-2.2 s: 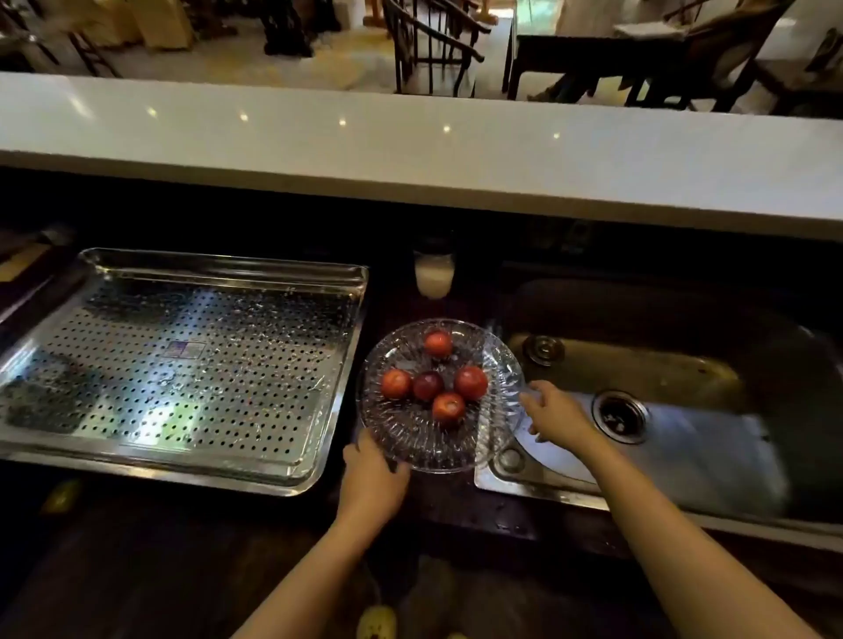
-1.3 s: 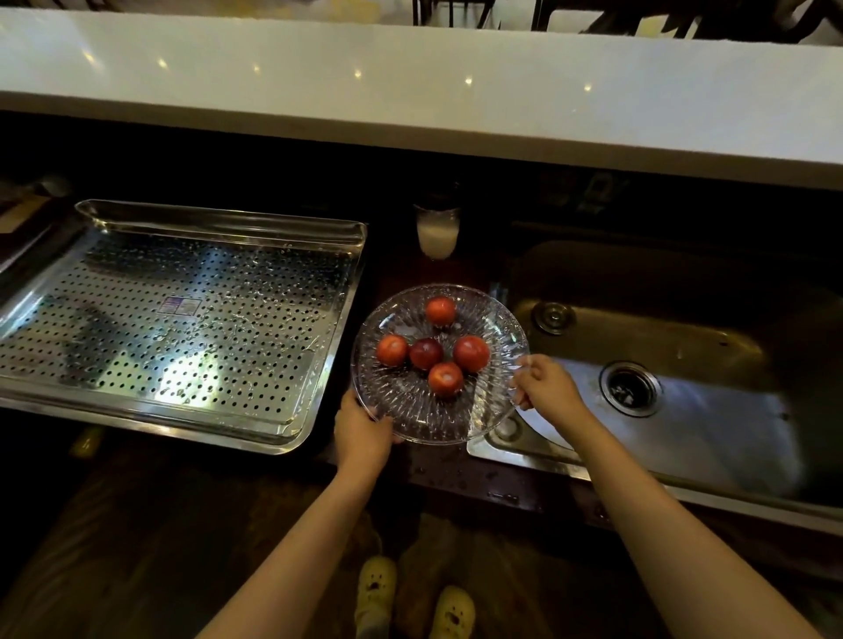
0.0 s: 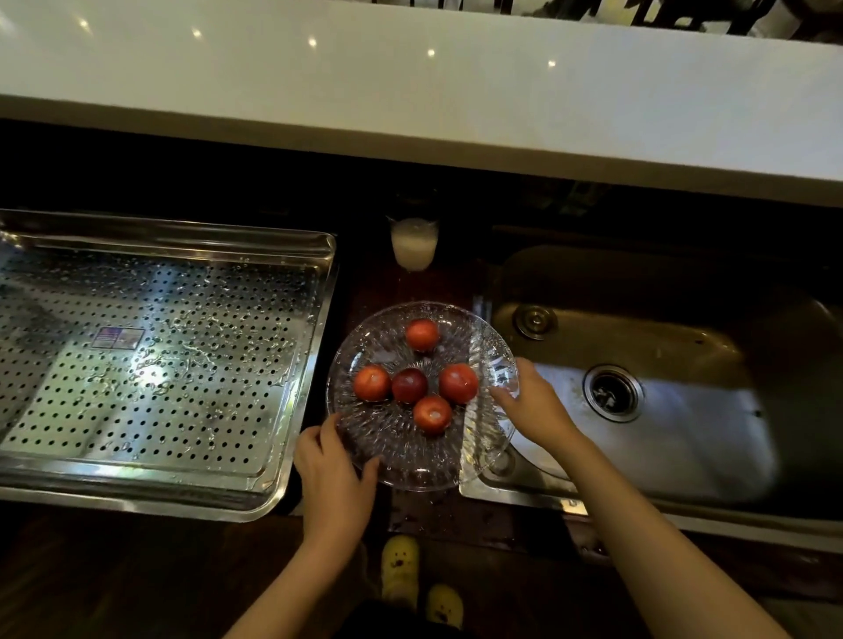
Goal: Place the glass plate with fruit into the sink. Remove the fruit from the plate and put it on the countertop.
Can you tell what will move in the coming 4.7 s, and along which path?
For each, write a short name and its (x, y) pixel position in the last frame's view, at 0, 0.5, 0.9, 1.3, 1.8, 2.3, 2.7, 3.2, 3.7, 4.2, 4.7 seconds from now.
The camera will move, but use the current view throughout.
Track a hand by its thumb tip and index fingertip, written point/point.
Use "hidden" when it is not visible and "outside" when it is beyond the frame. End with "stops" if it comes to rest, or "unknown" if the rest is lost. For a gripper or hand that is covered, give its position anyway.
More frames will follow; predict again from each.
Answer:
clear patterned glass plate: (423, 394) (444, 388) (552, 376) (630, 385) (605, 402) (589, 410) stops
orange-red plum: (371, 383) (396, 371) (499, 355) (581, 371) (566, 385) (553, 396) (556, 395) (553, 395) (519, 347) (418, 366) (420, 366)
large red plum: (458, 383) (483, 380) (587, 373) (657, 382) (630, 403) (613, 415) (615, 415) (614, 413) (566, 329) (443, 340) (443, 341)
dark purple plum: (410, 386) (434, 376) (539, 364) (616, 376) (595, 394) (580, 404) stops
red plum with yellow spot: (421, 335) (430, 327) (497, 322) (588, 334) (577, 354) (564, 366) stops
red plum: (432, 414) (455, 407) (561, 398) (638, 406) (611, 421) (593, 431) stops
left hand: (379, 462)/(340, 411) (395, 446)/(354, 383) (470, 388)/(458, 346) (550, 401)/(535, 366) (541, 403)/(531, 381) (524, 412)/(513, 393) (547, 409)/(539, 373) (556, 413)/(549, 386) (527, 367)/(513, 332) (435, 379)/(407, 356) (438, 381)/(407, 351)
right hand: (489, 387)/(500, 360) (527, 379)/(520, 367) (637, 373)/(625, 367) (708, 379)/(695, 367) (666, 405)/(667, 414) (648, 418)/(657, 423) (641, 425)/(640, 396) (614, 430)/(609, 399) (564, 348)/(560, 312) (446, 361)/(434, 324) (444, 363)/(433, 320)

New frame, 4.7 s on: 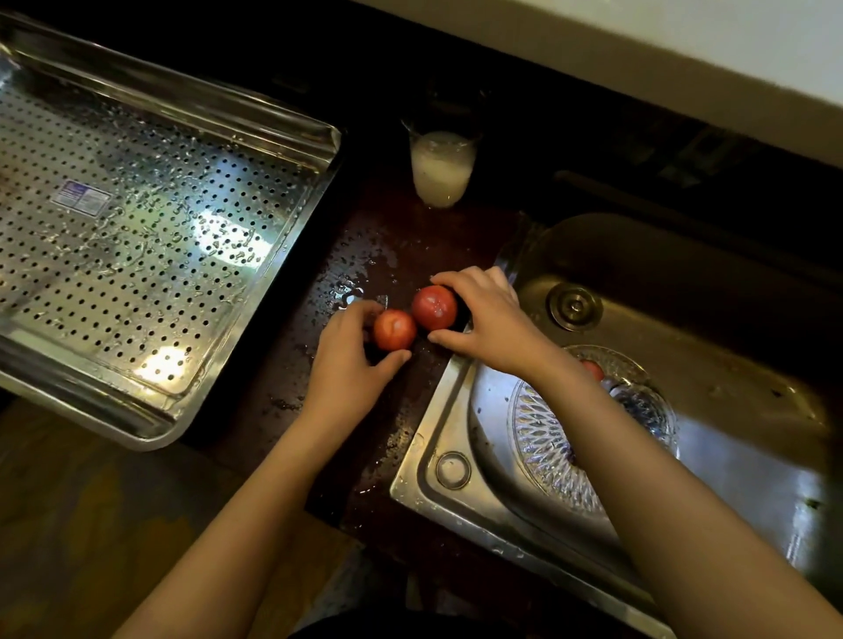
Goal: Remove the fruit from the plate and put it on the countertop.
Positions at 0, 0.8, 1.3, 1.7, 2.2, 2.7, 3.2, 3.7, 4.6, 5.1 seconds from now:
dark purple plum: (589, 423) (589, 423) (595, 424) (596, 420) (535, 400) (373, 381) (379, 373) stops
red plum with yellow spot: (591, 372) (591, 372) (585, 373) (625, 367) (634, 339) (452, 371) (425, 368) (425, 359) stops
left hand: (409, 354)/(385, 307) (584, 410)/(577, 380) (596, 439)/(581, 402) (598, 437)/(591, 411) (534, 422)/(523, 382) (389, 396)/(371, 353) (397, 388)/(377, 344) (399, 379)/(376, 341) (388, 394)/(357, 340) (575, 460)/(580, 403)
right hand: (425, 335)/(431, 276) (597, 396)/(607, 367) (581, 386)/(586, 356) (621, 382)/(630, 353) (638, 363)/(617, 314) (441, 405)/(438, 347) (416, 392)/(421, 346) (415, 381)/(428, 336) (437, 394)/(460, 342) (609, 474)/(625, 437)

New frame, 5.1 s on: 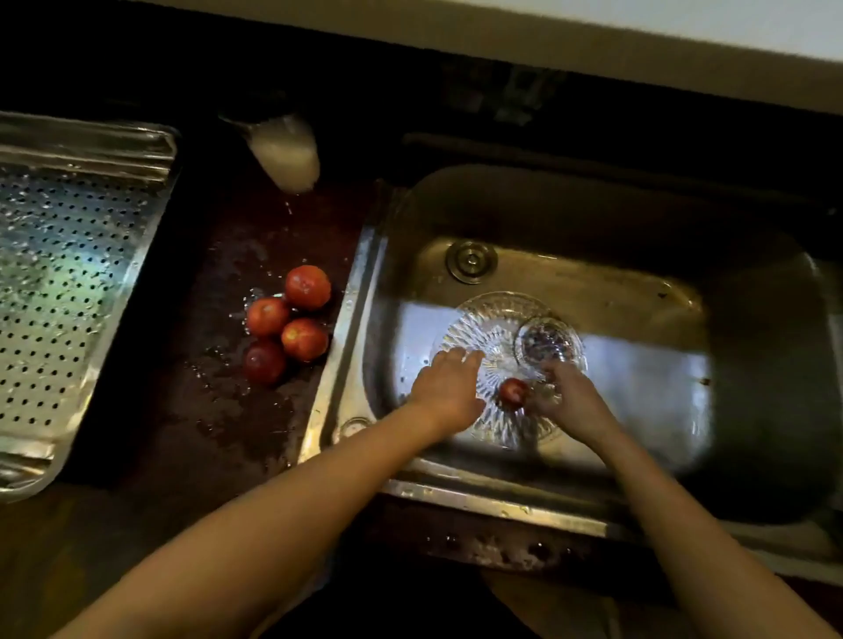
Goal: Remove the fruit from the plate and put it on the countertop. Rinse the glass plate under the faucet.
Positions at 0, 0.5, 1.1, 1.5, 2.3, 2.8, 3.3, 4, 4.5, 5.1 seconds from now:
clear patterned glass plate: (508, 368) (508, 368) (508, 368) (508, 368) (508, 368) (508, 368) (513, 373) (637, 349) (714, 366) (752, 361)
red plum: (512, 393) (515, 389) (488, 363) (299, 403) (265, 419) stops
left hand: (483, 397)/(480, 345) (507, 405)/(510, 378) (491, 390)/(493, 338) (321, 425)/(287, 386) (282, 434)/(229, 393) (458, 356)/(432, 330) (451, 367)/(446, 369) (543, 316)/(546, 307) (613, 337)/(621, 326) (651, 332)/(654, 326)
right hand: (523, 402)/(533, 366) (513, 411)/(510, 377) (500, 385)/(502, 340) (408, 473)/(421, 468) (407, 477)/(409, 457) (544, 406)/(551, 403) (576, 412)/(579, 410) outside outside outside

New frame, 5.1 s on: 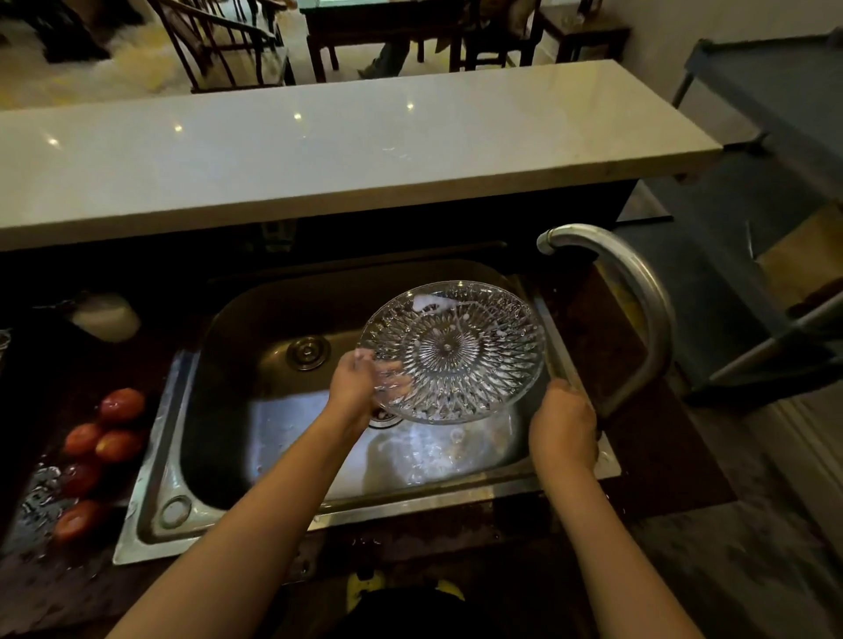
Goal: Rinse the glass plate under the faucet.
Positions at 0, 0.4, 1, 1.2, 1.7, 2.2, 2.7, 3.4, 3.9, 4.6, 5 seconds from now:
clear patterned glass plate: (452, 350) (460, 342) (471, 333) (482, 322) (498, 340) (502, 339) (471, 341) (455, 330) (445, 325) (489, 314) (496, 313)
left hand: (368, 352)/(374, 348) (380, 339)/(386, 336) (393, 332)/(399, 327) (430, 323)/(421, 290) (497, 310)/(498, 279) (535, 308)/(540, 274) (537, 325)/(548, 289) (392, 313)/(404, 285) (384, 312)/(391, 283) (518, 337)/(503, 296) (473, 280)/(467, 246)
right hand: (565, 400)/(554, 393) (563, 397)/(554, 396) (539, 350)/(522, 356) (551, 347)/(530, 351) (573, 355)/(548, 361) (588, 349)/(558, 358) (557, 351)/(529, 356) (548, 330)/(534, 345) (524, 314)/(503, 328) (570, 275)/(557, 279) (592, 310)/(572, 301)

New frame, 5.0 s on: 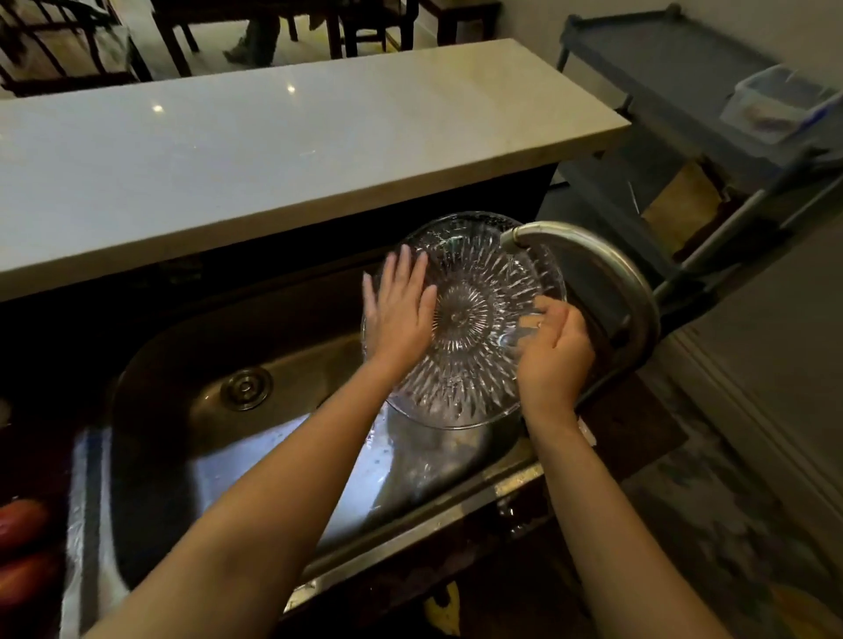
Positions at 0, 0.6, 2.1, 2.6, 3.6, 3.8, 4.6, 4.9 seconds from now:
clear patterned glass plate: (464, 319) (418, 334) (409, 320) (449, 309) (340, 377) (316, 414) (283, 475) (284, 475)
left hand: (428, 285)/(413, 250) (345, 325)/(342, 295) (332, 338)/(337, 325) (398, 346)/(401, 341) (295, 319)/(284, 333) (263, 336)/(246, 340) (218, 507)/(222, 508) (222, 507)/(227, 506)
right hand: (561, 302)/(536, 294) (489, 309)/(497, 329) (478, 329)/(506, 280) (519, 299)/(516, 280) (381, 435)/(370, 421) (349, 458)/(339, 456) (359, 444)/(364, 434) (359, 452)/(364, 438)

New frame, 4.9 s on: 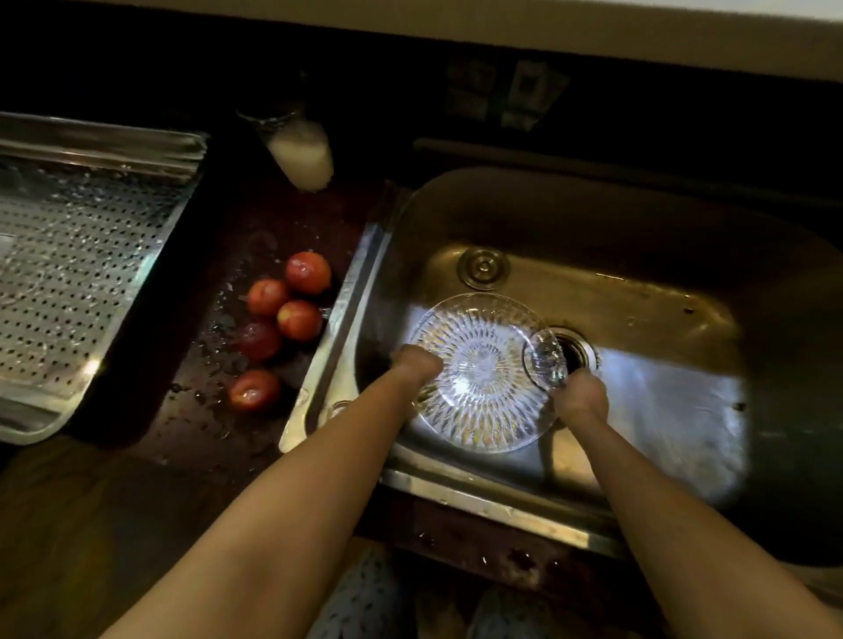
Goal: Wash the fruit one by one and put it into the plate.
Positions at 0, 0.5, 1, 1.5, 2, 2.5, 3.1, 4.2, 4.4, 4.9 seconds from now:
red plum: (254, 390) (254, 390) (260, 391) (473, 329) (836, 366) outside outside outside outside outside
left hand: (425, 362)/(424, 363) (276, 389)/(248, 346) (279, 413)/(253, 371) (500, 372)/(482, 304) outside outside outside outside outside outside
right hand: (558, 400)/(569, 390) (454, 372)/(464, 358) (397, 448)/(408, 447) (421, 440)/(430, 451) outside outside outside outside outside outside

